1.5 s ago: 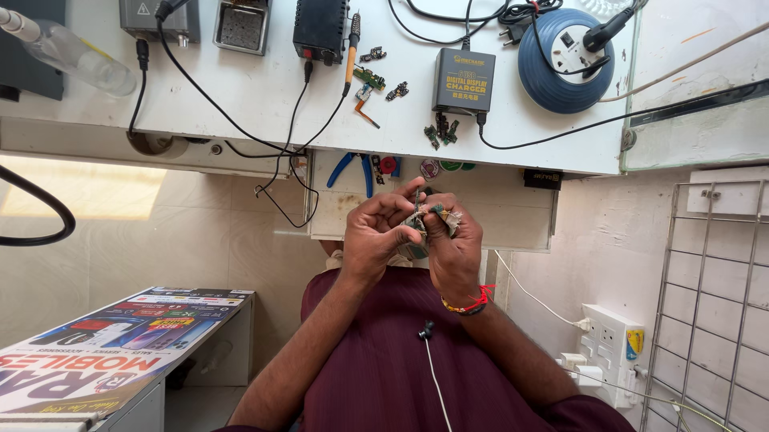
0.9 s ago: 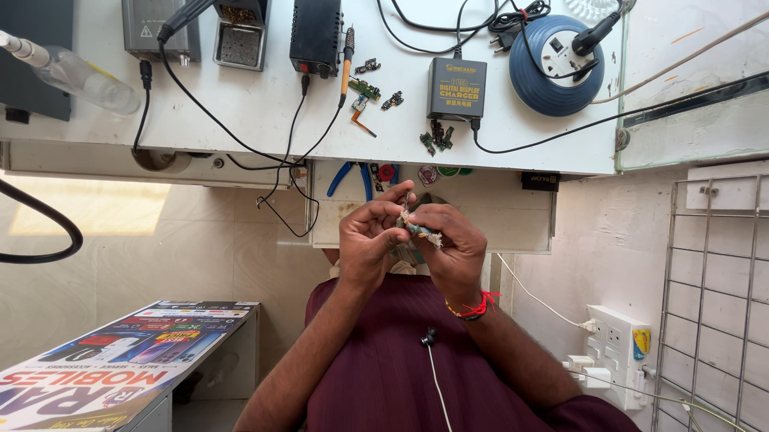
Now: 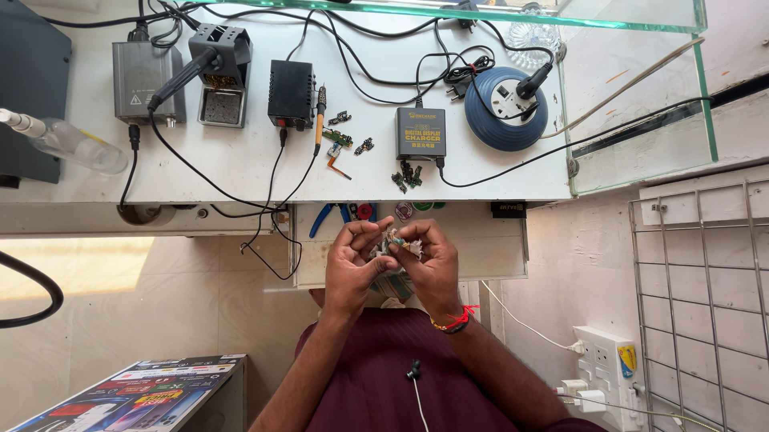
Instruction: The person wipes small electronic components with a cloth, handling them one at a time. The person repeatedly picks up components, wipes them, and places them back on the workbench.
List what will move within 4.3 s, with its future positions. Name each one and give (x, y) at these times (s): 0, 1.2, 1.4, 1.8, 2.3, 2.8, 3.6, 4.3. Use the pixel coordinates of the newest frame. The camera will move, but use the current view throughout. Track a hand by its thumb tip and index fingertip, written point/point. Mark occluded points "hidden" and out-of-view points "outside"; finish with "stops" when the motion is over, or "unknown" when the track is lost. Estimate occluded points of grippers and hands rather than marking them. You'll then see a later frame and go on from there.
striped cloth: (396, 270) (411, 265) (407, 269) (429, 271) (440, 274) (419, 270) (419, 253) (380, 266)
green circuit board: (386, 240) (385, 237) (392, 201) (402, 175) stops
small black circuit board: (364, 146) (364, 146) (364, 146) (364, 146) (364, 146) (370, 142) (393, 214) (380, 244)
left hand: (393, 259)/(375, 231) (400, 258)/(378, 224) (412, 219)/(392, 181) (432, 196)/(407, 151) (441, 196)/(412, 168) (377, 161)/(372, 143) (408, 214)/(405, 209) (365, 252)/(369, 241)
right hand: (393, 243)/(404, 231) (433, 258)/(441, 254) (429, 284)/(435, 284) (461, 299)/(465, 296) (481, 289)/(482, 285) (452, 283)/(454, 258) (450, 236)/(447, 231) (384, 247)/(386, 237)

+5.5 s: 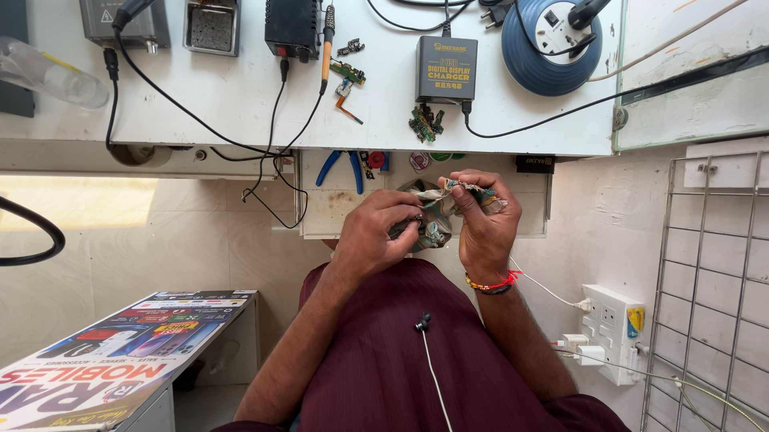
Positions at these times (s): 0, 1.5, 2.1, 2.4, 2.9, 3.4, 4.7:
striped cloth: (435, 216) (414, 226) (421, 221) (427, 224) (439, 227) (443, 225) (436, 224)
small black circuit board: (419, 217) (405, 219) (416, 210) (421, 205) (429, 198) (441, 229) (434, 217)
left hand: (415, 225)/(418, 213) (397, 219)/(411, 203) (418, 217)/(413, 211) (424, 209)/(414, 207) (446, 228)/(441, 201) (450, 231)/(440, 232) (420, 203)/(428, 214)
right hand: (457, 188)/(463, 181) (420, 222)/(425, 214) (420, 228)/(425, 212) (426, 216)/(428, 207) (455, 220)/(453, 218) (457, 239)/(458, 230) (448, 219)/(451, 214)

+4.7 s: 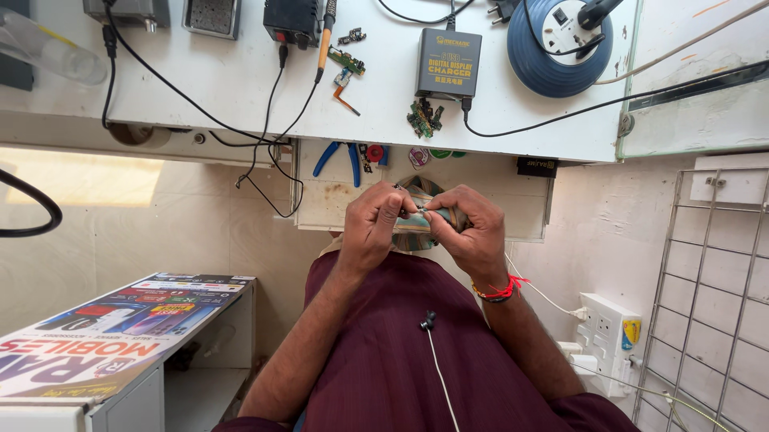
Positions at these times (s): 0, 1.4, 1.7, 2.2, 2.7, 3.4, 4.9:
striped cloth: (417, 218) (402, 210) (392, 214) (400, 213) (402, 214) (404, 218) (406, 224)
small black circuit board: (415, 211) (391, 203) (391, 202) (391, 204) (398, 198) (401, 183) (413, 176)
left hand: (401, 196)/(410, 208) (390, 207)/(395, 199) (386, 205)/(384, 199) (390, 205)/(384, 197) (397, 202)/(392, 195) (398, 200)/(396, 178) (404, 187)/(407, 162)
right hand: (430, 214)/(432, 209) (400, 210)/(405, 204) (395, 206)/(399, 199) (400, 204)/(403, 201) (404, 197)/(404, 192) (406, 173)/(412, 166) (416, 161)/(418, 158)

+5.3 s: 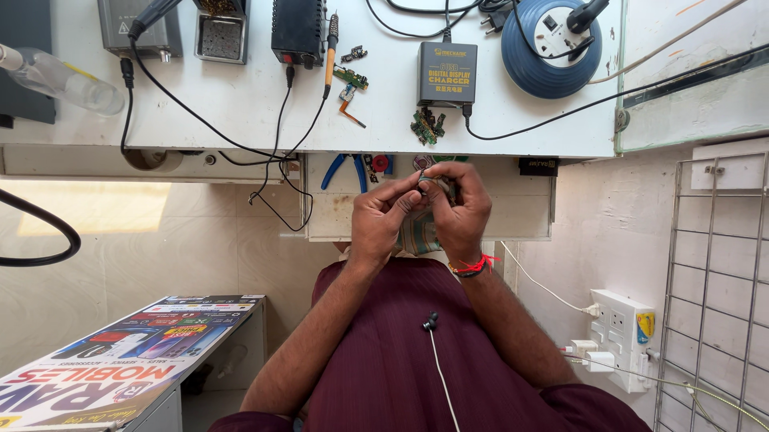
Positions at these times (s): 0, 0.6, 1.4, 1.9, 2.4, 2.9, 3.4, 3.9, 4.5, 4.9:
striped cloth: (421, 226) (419, 225) (430, 212) (418, 208) (414, 209) (398, 211) (385, 208) (400, 211) (409, 218) (417, 218)
small black circuit board: (421, 182) (423, 179) (418, 173) (414, 164) (414, 162) (397, 159) (389, 158) (400, 170) (418, 171) (421, 168)
left hand: (417, 194)/(418, 173) (420, 189)/(422, 168) (414, 180)/(415, 158) (411, 176)/(410, 151) (412, 174)/(408, 151) (395, 171)/(391, 148) (387, 168)/(388, 149) (404, 180)/(399, 166) (411, 178)/(419, 158) (420, 180)/(423, 155)
right hand: (425, 178)/(434, 170) (434, 180)/(436, 186) (451, 172)/(453, 173) (437, 169)/(437, 172) (426, 158)/(429, 162) (416, 160)/(421, 166) (400, 154)/(414, 171) (417, 172)/(432, 171) (423, 170)/(425, 163) (426, 169)/(427, 161)

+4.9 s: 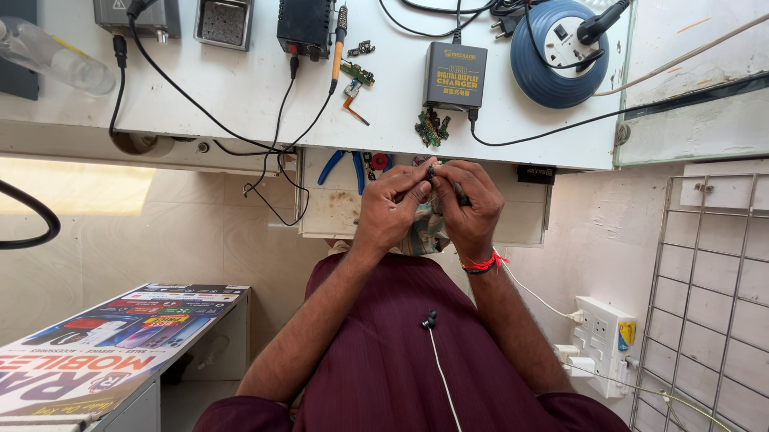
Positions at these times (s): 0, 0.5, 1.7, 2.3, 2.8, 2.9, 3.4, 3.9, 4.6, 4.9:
striped cloth: (424, 226) (430, 231) (424, 227) (415, 227) (403, 225) (399, 221) (426, 228) (454, 237) stops
small black circuit board: (430, 174) (435, 182) (431, 170) (424, 163) (415, 167) (411, 162) (439, 176) (469, 168) (461, 178) (451, 183)
left hand: (429, 186)/(433, 161) (432, 194)/(434, 167) (437, 182)/(432, 152) (426, 173)/(427, 145) (420, 183)/(420, 151) (415, 174)/(417, 143) (444, 187)/(440, 157) (473, 180)/(468, 150) (459, 186)/(459, 158) (435, 191)/(455, 162)
right hand: (437, 177)/(438, 168) (443, 171)/(446, 166) (438, 182)/(440, 170) (429, 175)/(430, 170) (427, 170)/(424, 167) (420, 174)/(421, 171) (451, 173)/(449, 170) (478, 173)/(474, 170) (466, 189)/(462, 182) (459, 214)/(464, 198)

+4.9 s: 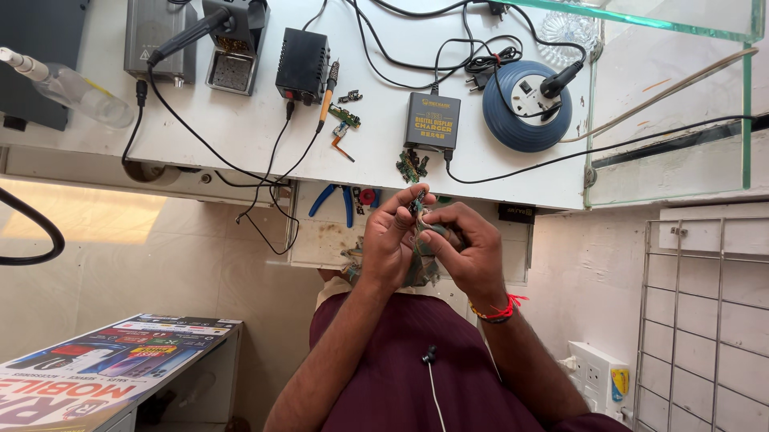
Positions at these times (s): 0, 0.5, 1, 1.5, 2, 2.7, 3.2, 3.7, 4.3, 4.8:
striped cloth: (416, 256) (414, 248) (423, 254) (430, 253) (430, 248) (432, 241) (421, 240) (406, 244) (405, 238) (394, 242)
small black circuit board: (417, 205) (420, 211) (436, 200) (433, 201) (438, 204) (431, 192) (429, 191) (411, 188) (409, 190) (390, 166)
left hand: (399, 211)/(422, 186) (415, 220)/(426, 191) (435, 212)/(435, 181) (433, 214)/(427, 181) (443, 224)/(436, 186) (438, 206)/(431, 172) (425, 199)/(433, 179) (406, 196)/(409, 186) (403, 196)/(407, 188) (386, 170)/(385, 163)
right hand: (422, 233)/(427, 219) (430, 208)/(432, 202) (443, 226)/(445, 221) (452, 220)/(448, 216) (456, 206)/(453, 202) (449, 203)/(442, 201) (437, 197)/(440, 190) (424, 208)/(426, 203) (422, 196)/(427, 193) (421, 234)/(420, 228)

